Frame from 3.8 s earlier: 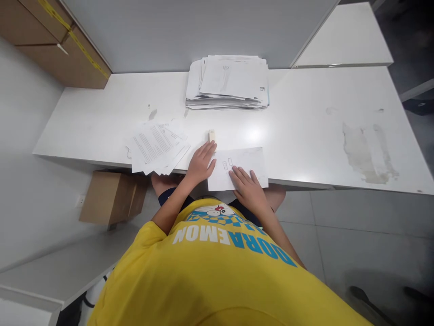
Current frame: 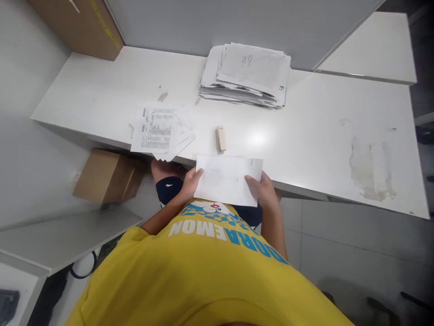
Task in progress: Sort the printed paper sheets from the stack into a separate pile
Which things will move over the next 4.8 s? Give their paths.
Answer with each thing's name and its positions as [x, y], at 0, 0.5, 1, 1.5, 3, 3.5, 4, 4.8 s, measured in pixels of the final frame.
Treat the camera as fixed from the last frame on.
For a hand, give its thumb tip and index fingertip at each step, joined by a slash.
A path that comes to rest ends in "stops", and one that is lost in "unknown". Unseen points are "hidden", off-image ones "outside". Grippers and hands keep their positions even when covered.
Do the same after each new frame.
white sheet with faint text block: [228, 179] [241, 166] [242, 152] [242, 155] [295, 133] outside [257, 71] [256, 69]
left hand: [205, 168]/[206, 170] [206, 167]/[205, 173] [229, 158]/[233, 145] [221, 152]/[233, 139] [227, 156]/[231, 142] [224, 157]/[228, 142] stops
right hand: [246, 176]/[245, 169] [265, 161]/[266, 147] [266, 147]/[268, 132] [260, 150]/[263, 136] [312, 153]/[331, 124] [312, 26]/outside [243, 82]/[241, 74] [173, 155]/[166, 146]

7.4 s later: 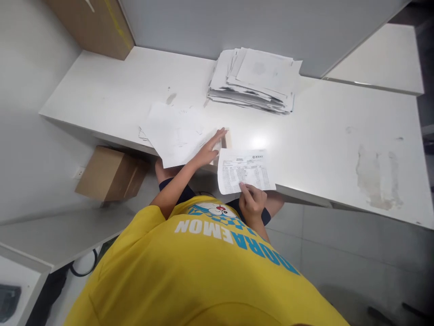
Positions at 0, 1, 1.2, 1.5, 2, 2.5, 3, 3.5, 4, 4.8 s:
small cream stapler: [227, 139] hidden hidden hidden hidden [227, 140] [228, 147] [230, 149] [232, 153] [232, 142]
sheet with printed table and logo: [245, 170] [247, 160] [252, 158] [252, 155] [253, 155] [269, 177] [426, 83] [261, 69] [268, 72] [268, 72]
left hand: [222, 148]/[226, 129] [241, 137]/[243, 130] [243, 134]/[245, 129] [240, 131]/[244, 132] [239, 132]/[243, 135] [230, 122]/[236, 120] [235, 127]/[232, 137] [240, 130]/[238, 140] [243, 132]/[240, 140] [189, 146]/[190, 147]
right hand: [245, 191]/[237, 185] [239, 179]/[241, 166] [242, 177]/[244, 164] [244, 175]/[245, 161] [247, 176]/[246, 162] [277, 187]/[280, 177] [340, 104]/[348, 94] [242, 89]/[261, 79] [261, 123]/[273, 114] [280, 180]/[294, 171]

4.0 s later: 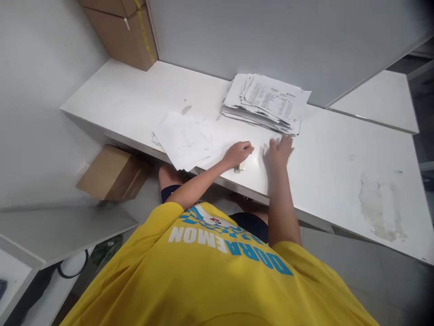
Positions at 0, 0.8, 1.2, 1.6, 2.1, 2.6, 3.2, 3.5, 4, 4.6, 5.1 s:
small cream stapler: [241, 165] [242, 154] [242, 154] [242, 154] [242, 154] [242, 154] [242, 154] [242, 154] hidden hidden hidden
white sheet with sparse print: [183, 140] [183, 138] [245, 155] [241, 197] [246, 191] [255, 185] [255, 179] [256, 174] [260, 167] [254, 167] [263, 190]
left hand: [254, 146]/[250, 153] [200, 153]/[201, 154] [214, 167]/[212, 166] [226, 173]/[221, 177] [223, 167]/[221, 169] [225, 170]/[221, 163] [231, 179]/[234, 175] [238, 180]/[242, 169] [236, 174]/[238, 162] [228, 185]/[237, 171] [239, 174]/[245, 178]
right hand: [271, 140]/[282, 133] [286, 196]/[301, 189] [293, 172]/[309, 168] [293, 171]/[309, 166] [299, 167]/[316, 164] [247, 180]/[251, 165] [252, 172]/[250, 159] [262, 164]/[254, 155] [225, 146]/[225, 135] [224, 148]/[224, 140] [253, 151]/[254, 144]

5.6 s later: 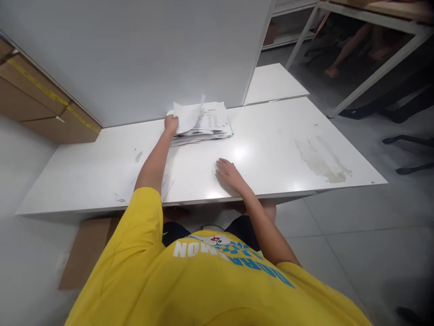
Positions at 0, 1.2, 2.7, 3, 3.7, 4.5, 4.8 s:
white sheet with sparse print: [189, 116] [205, 119] stops
sheet with printed table and logo: hidden [146, 183] [226, 197] [231, 205] [234, 213] [208, 207] [214, 206]
left hand: [180, 116]/[181, 119] [159, 200]/[159, 190] [224, 225]/[232, 220] [231, 230]/[243, 229] [223, 224]/[229, 215] [190, 212]/[196, 210] [198, 211]/[199, 208]
right hand: [217, 169]/[214, 162] [226, 169]/[220, 163] [232, 170]/[225, 167] unknown

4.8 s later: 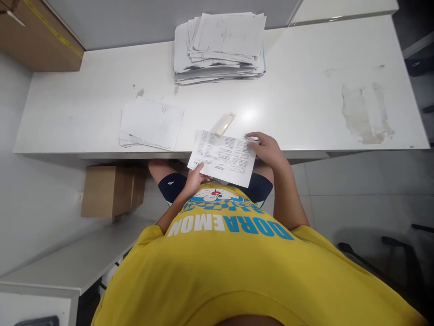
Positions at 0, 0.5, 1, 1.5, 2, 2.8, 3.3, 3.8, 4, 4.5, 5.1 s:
sheet with printed table and logo: [222, 158] [223, 161] [228, 151] [228, 143] [241, 145] [245, 144] [247, 142] [224, 138] [218, 102] [211, 35] [212, 36]
left hand: [204, 162]/[204, 160] [203, 165]/[203, 166] [204, 156]/[203, 166] [209, 154]/[212, 164] [223, 158]/[227, 167] [224, 157]/[226, 166] [224, 157]/[225, 171] [228, 165]/[231, 155] [209, 147]/[215, 143] [199, 67]/[186, 44] [188, 63]/[179, 38]
right hand: [248, 146]/[244, 138] [248, 148]/[242, 141] [256, 137]/[253, 129] [224, 136]/[215, 128] [229, 132]/[220, 130] [229, 134]/[220, 134] [227, 138]/[218, 133] [246, 156]/[243, 130] [248, 118]/[236, 88] [205, 63]/[204, 47] [218, 70]/[225, 44]

